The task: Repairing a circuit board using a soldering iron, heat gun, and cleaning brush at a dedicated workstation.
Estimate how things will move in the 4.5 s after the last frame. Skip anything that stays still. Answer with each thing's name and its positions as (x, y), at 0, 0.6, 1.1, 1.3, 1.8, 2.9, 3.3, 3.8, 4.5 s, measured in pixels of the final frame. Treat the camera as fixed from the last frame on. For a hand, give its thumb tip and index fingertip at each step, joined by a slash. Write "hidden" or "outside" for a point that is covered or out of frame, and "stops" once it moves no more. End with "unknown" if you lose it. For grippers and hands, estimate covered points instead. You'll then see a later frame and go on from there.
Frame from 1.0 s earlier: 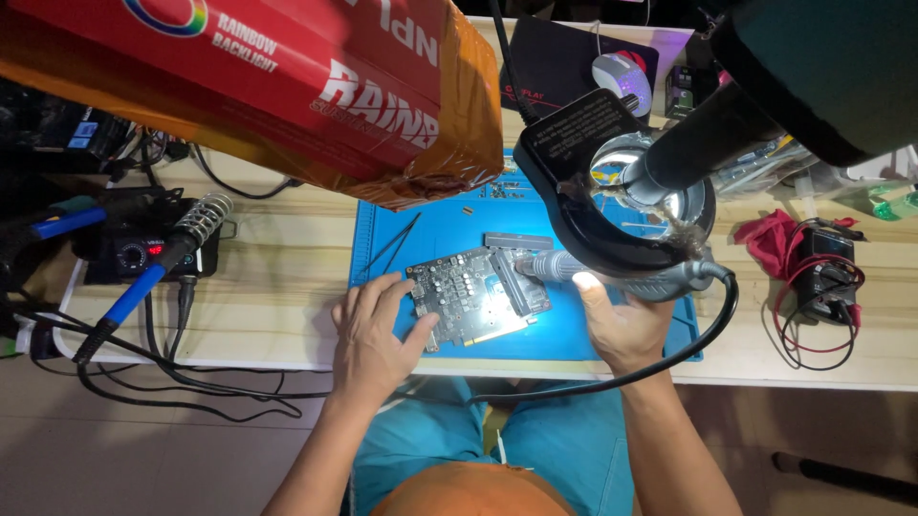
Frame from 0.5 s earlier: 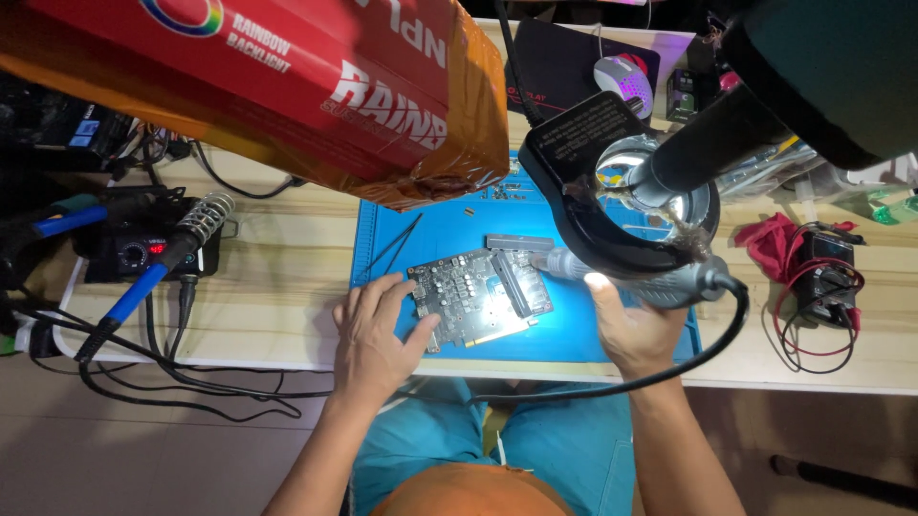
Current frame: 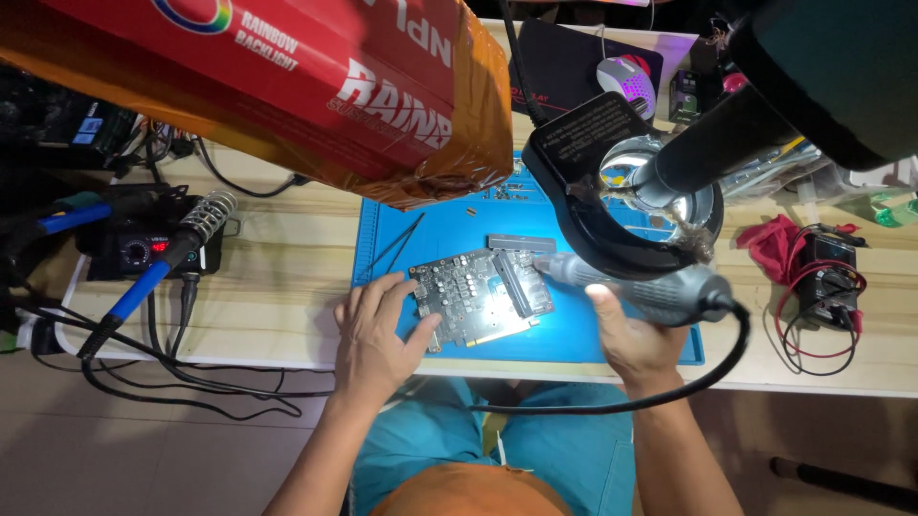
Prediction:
gray heat gun: (645, 290) (656, 288) (646, 289) (633, 290) (633, 294) (639, 290) (636, 292) (640, 293) (569, 371)
left hand: (438, 318)/(414, 286) (439, 319)/(414, 285) (439, 318)/(414, 285) (440, 318)/(414, 286) (438, 318)/(414, 286) (438, 318)/(414, 286) (437, 318)/(413, 286) (437, 317)/(414, 285) (440, 384)/(437, 354)
right hand: (594, 283)/(626, 264) (606, 282)/(641, 263) (597, 284)/(634, 262) (586, 288)/(615, 269) (585, 285)/(616, 265) (595, 290)/(626, 267) (590, 293)/(628, 269) (592, 290)/(630, 269) (542, 377)/(561, 340)

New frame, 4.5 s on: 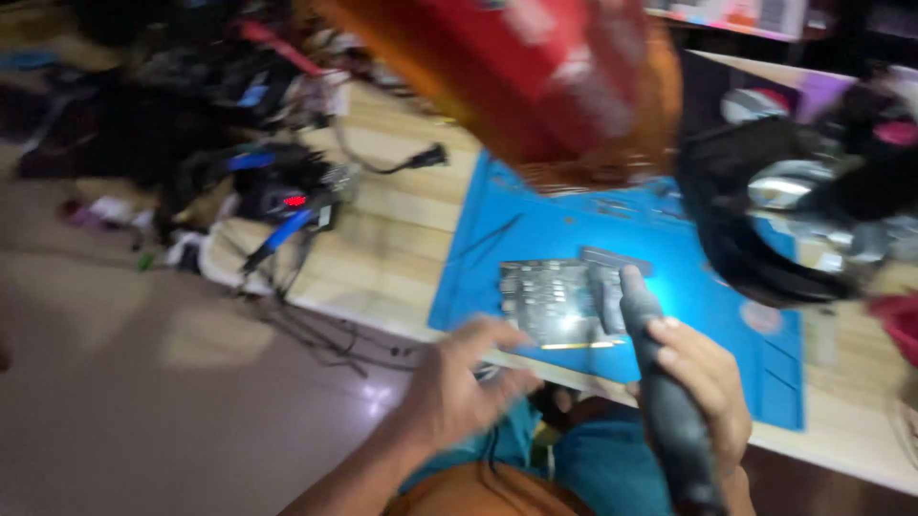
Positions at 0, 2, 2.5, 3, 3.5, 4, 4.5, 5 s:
gray heat gun: (663, 387) hidden hidden hidden hidden (314, 177) stops
small round desoldering wick spool: (760, 317) (760, 317) (760, 317) (749, 313) (701, 392) (622, 379) hidden hidden
left hand: (528, 369)/(527, 342) (240, 254)/(235, 235) unknown

